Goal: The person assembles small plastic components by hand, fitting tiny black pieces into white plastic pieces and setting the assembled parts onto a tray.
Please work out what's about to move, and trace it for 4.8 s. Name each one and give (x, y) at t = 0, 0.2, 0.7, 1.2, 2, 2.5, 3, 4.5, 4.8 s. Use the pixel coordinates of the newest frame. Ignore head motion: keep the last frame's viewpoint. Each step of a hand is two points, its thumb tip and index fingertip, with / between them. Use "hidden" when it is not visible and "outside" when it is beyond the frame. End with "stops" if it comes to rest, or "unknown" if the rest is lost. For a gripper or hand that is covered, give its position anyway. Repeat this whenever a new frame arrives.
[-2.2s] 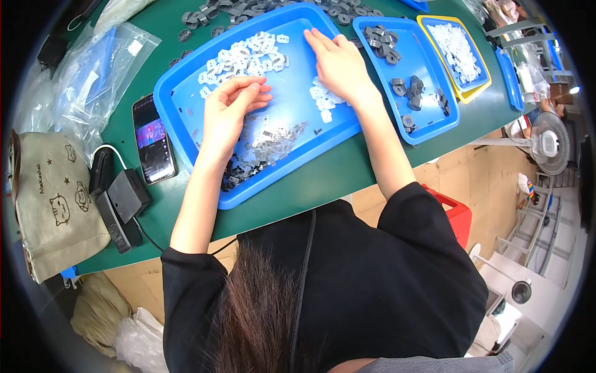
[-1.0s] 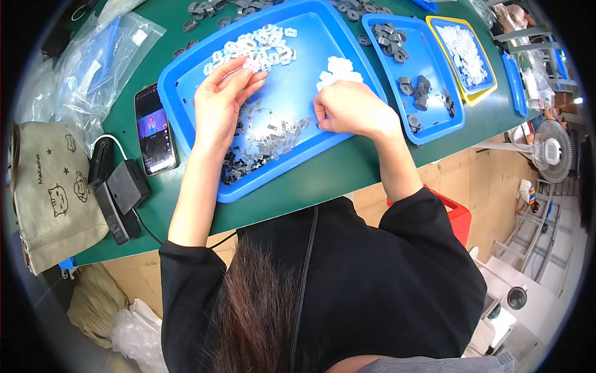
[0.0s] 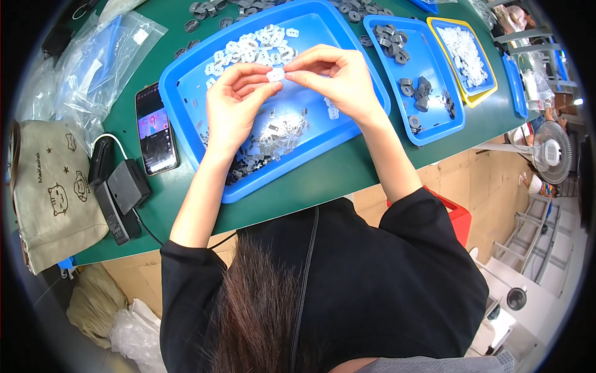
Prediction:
white plastic piece: (276, 75) (276, 77) (284, 83) (270, 88) (261, 79) (262, 74) (266, 74) (271, 81) (271, 84)
tiny black insert: (284, 73) (280, 76) (283, 85) hidden hidden (263, 76) (267, 76) hidden hidden
small metal clip: hidden hidden hidden hidden hidden hidden (287, 78) (274, 83) (273, 86)
left hand: (275, 86)/(268, 71) (279, 87)/(270, 72) (281, 88)/(279, 77) (272, 91)/(268, 83) (257, 80)/(261, 71) (259, 81)/(260, 67) (260, 80)/(262, 68) (268, 83)/(272, 74) (269, 87)/(273, 78)
right hand: (295, 75)/(290, 66) (291, 79)/(285, 64) (289, 86)/(281, 65) (275, 94)/(269, 76) (302, 100)/(295, 89) (299, 113)/(296, 106) (294, 86)/(286, 74) (279, 84)/(274, 75) (281, 89)/(276, 84)

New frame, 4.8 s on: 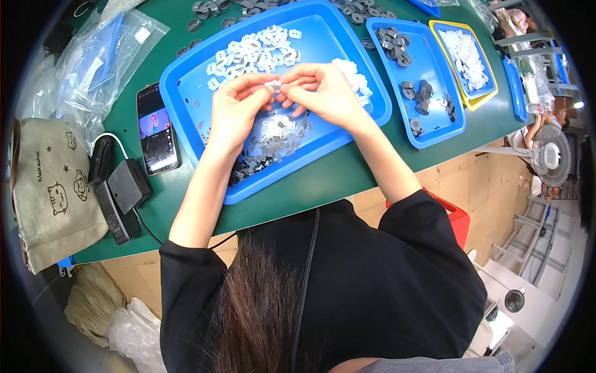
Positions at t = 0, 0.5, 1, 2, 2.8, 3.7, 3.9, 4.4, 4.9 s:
white plastic piece: (274, 86) (281, 85) (278, 86) (262, 80) hidden hidden hidden hidden hidden
white plastic piece: hidden hidden hidden hidden (255, 70) (243, 63) (254, 64) (190, 85) (192, 77)
left hand: (272, 88)/(276, 79) (271, 84)/(279, 77) (273, 86)/(273, 79) (260, 77)/(248, 45) (256, 73)/(256, 63) (239, 71)/(238, 61) (248, 71)/(247, 64) (189, 86)/(187, 81) (192, 77)/(190, 73)
right hand: (283, 90)/(278, 86) (290, 87)/(289, 85) (283, 89)/(284, 87) (334, 61)/(335, 46) (284, 122)/(282, 112) (285, 122)/(278, 109) (282, 122)/(275, 107) (284, 121)/(282, 111) (284, 118)/(278, 105)

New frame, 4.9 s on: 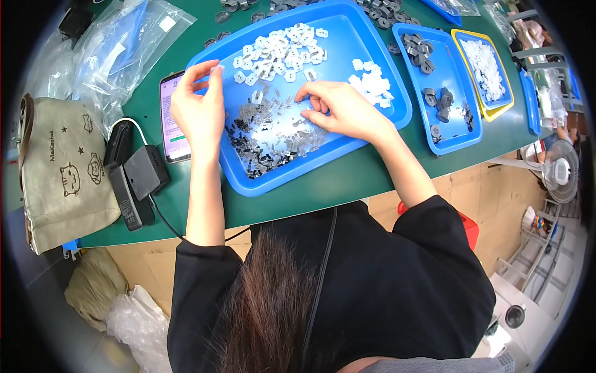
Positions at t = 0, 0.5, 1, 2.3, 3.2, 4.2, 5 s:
white plastic piece: (220, 67) (243, 62) (227, 65) (226, 71) (224, 70) (244, 66) (247, 67)
left hand: (220, 68)/(219, 63) (240, 68)/(235, 60) (230, 70)/(227, 64) (225, 73)/(223, 69) (226, 73)/(224, 68) (247, 75)/(246, 69) (242, 73)/(239, 61)

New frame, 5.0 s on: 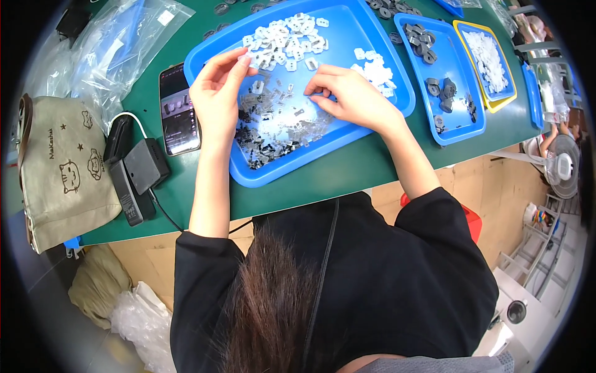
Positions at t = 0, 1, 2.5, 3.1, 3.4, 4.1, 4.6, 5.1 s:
white plastic piece: (248, 56) (291, 81) (276, 69) (287, 74) (294, 78) (295, 78) (296, 81) (305, 85)
tiny black insert: hidden hidden hidden (326, 73) (305, 68) (301, 76) (300, 79) hidden
left hand: (243, 62)/(240, 49) (287, 83)/(287, 72) (275, 74)/(274, 61) (288, 83)/(279, 65) (296, 88)/(283, 71) (289, 81)/(291, 67) (290, 82)/(293, 71) (300, 91)/(300, 77)
right hand: (319, 99)/(313, 89) (318, 88)/(316, 80) (340, 100)/(340, 97) (334, 77)/(337, 71) (319, 75)/(311, 65) (314, 82)/(308, 71) (315, 85)/(307, 75) (315, 90)/(310, 74)

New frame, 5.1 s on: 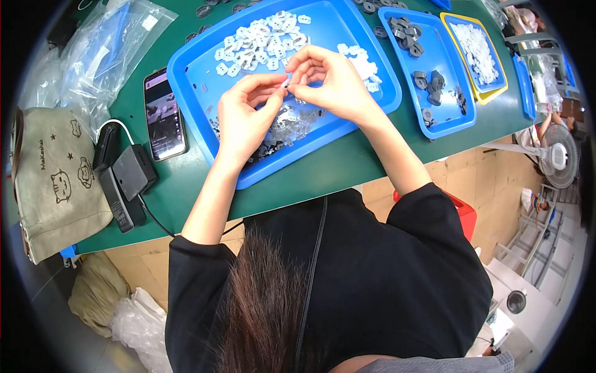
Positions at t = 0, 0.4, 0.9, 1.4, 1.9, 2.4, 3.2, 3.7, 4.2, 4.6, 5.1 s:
white plastic piece: (286, 84) (285, 88) (275, 88) (279, 86) (275, 85) (276, 86) (270, 82) (258, 71) (273, 74) (278, 76) (281, 79)
tiny black insert: hidden hidden hidden (279, 88) hidden hidden (271, 83) (273, 79) (274, 74) (280, 78) (283, 79)
left hand: (281, 90)/(280, 76) (283, 95)/(284, 82) (274, 91)/(274, 83) (272, 85)/(278, 76) (272, 88)/(274, 78) (276, 91)/(273, 80) (266, 82)/(268, 75) (258, 78)/(257, 63) (273, 86)/(268, 66) (277, 88)/(273, 69) (281, 90)/(277, 71)
right hand: (296, 89)/(291, 73) (291, 97)/(285, 77) (283, 94)/(279, 79) (287, 88)/(282, 72) (281, 87)/(278, 73) (276, 90)/(277, 76) (329, 79)/(326, 72) (340, 107)/(332, 94) (307, 107)/(305, 99) (296, 75)/(291, 72) (296, 78)/(295, 77)

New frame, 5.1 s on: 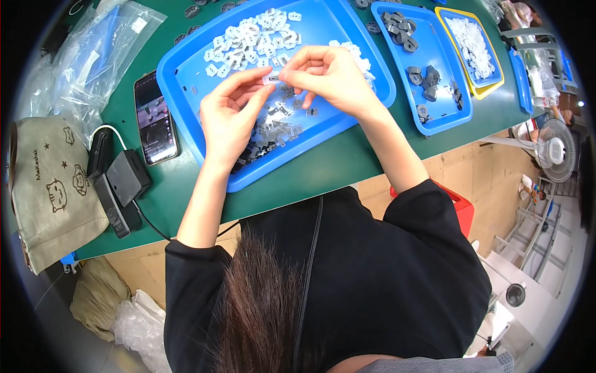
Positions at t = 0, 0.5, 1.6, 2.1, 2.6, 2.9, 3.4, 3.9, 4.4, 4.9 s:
white plastic piece: hidden hidden hidden hidden hidden hidden (333, 65) (268, 78) (249, 77) (242, 69)
small metal clip: (278, 76) (274, 83) (266, 81) (264, 79) hidden hidden hidden hidden hidden hidden
left hand: (271, 90)/(267, 70) (265, 89)/(268, 75) (253, 82)/(260, 72) (256, 83)/(259, 72) (243, 73)/(251, 65) (243, 74)/(251, 66) (242, 74)/(249, 66) (263, 86)/(265, 68) (245, 80)/(247, 71) (244, 76)/(240, 58)
right hand: (286, 77)/(285, 76) (279, 82)/(278, 69) (276, 78)/(266, 68) (275, 82)/(266, 69) (329, 31)/(320, 21) (333, 65)/(332, 52) (331, 61)/(334, 54) (280, 84)/(275, 64) (300, 85)/(299, 79) (313, 103)/(311, 94)

